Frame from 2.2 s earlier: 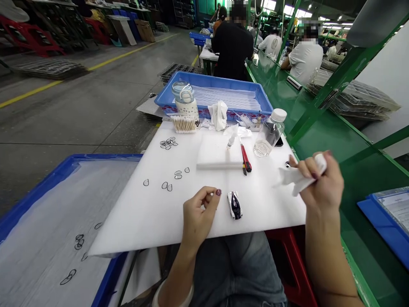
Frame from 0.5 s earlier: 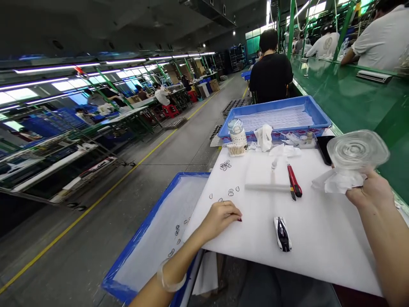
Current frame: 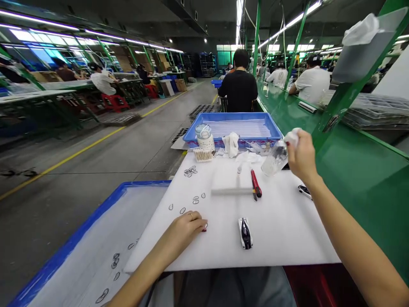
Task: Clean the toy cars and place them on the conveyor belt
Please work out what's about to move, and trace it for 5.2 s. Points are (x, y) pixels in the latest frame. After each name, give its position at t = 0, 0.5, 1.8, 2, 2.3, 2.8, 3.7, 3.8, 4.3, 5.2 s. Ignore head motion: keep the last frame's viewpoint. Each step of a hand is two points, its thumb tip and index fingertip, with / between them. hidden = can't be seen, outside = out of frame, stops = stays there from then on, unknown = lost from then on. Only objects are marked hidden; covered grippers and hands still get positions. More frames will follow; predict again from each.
white wiping cloth: (292, 137) (307, 150) (217, 216) (218, 219) (222, 212) (227, 220) (255, 228) (254, 229) (253, 228) (245, 232)
clear plastic bottle with white cap: (277, 157) (268, 158) stops
small black-rimmed clear window piece: hidden hidden hidden hidden (227, 232) (234, 234) (245, 236) hidden hidden hidden
left hand: (204, 222)/(208, 227) (222, 227)/(222, 221) (223, 230)/(226, 226) (226, 231)/(228, 227) (226, 231)/(227, 228) (231, 233)/(231, 229) (246, 238)/(247, 231) (245, 237)/(245, 227) (241, 235)/(244, 224) (247, 240)/(246, 222)
right hand: (289, 145)/(292, 135) (317, 122)/(315, 137) (231, 231)/(225, 232) (232, 234)/(230, 236) (239, 229)/(237, 228) (238, 237)/(233, 233) (253, 232)/(251, 232) (253, 232)/(251, 233) (253, 232)/(251, 233) (258, 247)/(250, 241)

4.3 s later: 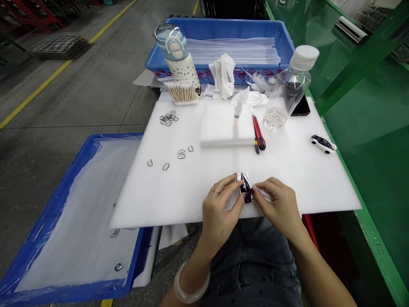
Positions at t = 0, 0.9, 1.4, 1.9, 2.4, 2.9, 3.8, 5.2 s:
black and white toy car: (245, 188) (244, 190) (239, 190) (374, 180) (406, 219) stops
black and white toy car: (323, 144) (323, 144) (323, 144) (323, 144) (324, 143) (230, 190) (243, 196) (243, 194)
white wiping cloth: (262, 193) (251, 199) (263, 160) (275, 169) stops
clear plastic syringe: (238, 109) (238, 109) (238, 109) (238, 109) (238, 109) (238, 109) (256, 118) (276, 180)
left hand: (241, 192)/(244, 181) (248, 195)/(247, 178) (244, 192)/(239, 175) (234, 188)/(237, 183) (235, 189)/(239, 185) (234, 190)/(234, 166) (241, 206)/(245, 187) (247, 202)/(243, 189)
right hand: (255, 189)/(252, 189) (261, 203)/(252, 198) (269, 170)/(268, 156) (366, 183)/(389, 169) (328, 150)/(335, 131) (247, 185)/(229, 186) (247, 127)/(241, 126) (300, 163)/(270, 197)

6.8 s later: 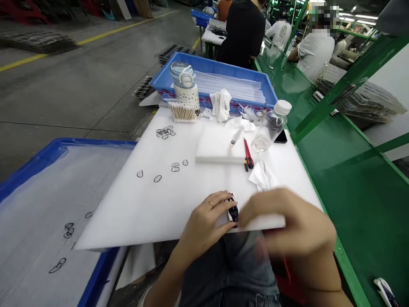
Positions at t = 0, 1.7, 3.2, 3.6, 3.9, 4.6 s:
white wiping cloth: (263, 176) hidden (234, 209) (238, 214) (236, 210) (239, 210)
small black-rimmed clear window piece: (175, 170) hidden (219, 212) (223, 212) (222, 214) (227, 212)
left hand: (236, 220)/(237, 204) (175, 176)/(178, 176) (222, 216)/(222, 207) (224, 212)/(223, 206) (224, 214)/(223, 208) (230, 213)/(225, 207)

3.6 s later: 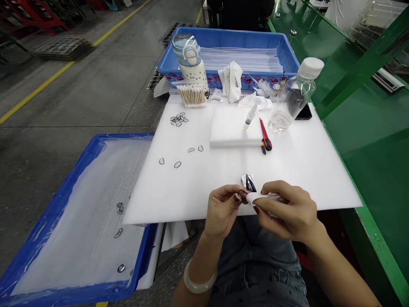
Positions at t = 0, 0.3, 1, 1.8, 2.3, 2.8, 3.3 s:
white wiping cloth: (258, 198) (257, 194) (261, 194) (272, 186) (266, 185) stops
small black-rimmed clear window piece: (242, 196) (241, 198) (247, 196) (245, 190) (255, 190) hidden hidden
left hand: (244, 196)/(242, 190) (244, 197)/(242, 192) (250, 196)/(245, 191) (245, 194)/(246, 189) (252, 195)/(256, 189) (249, 193)/(249, 184) (250, 191)/(250, 184)
right hand: (260, 202)/(256, 204) (259, 199)/(252, 199) (258, 203)/(254, 206) (268, 187)/(266, 186) (261, 188)/(258, 187) (259, 188)/(258, 187) (263, 187)/(258, 187)

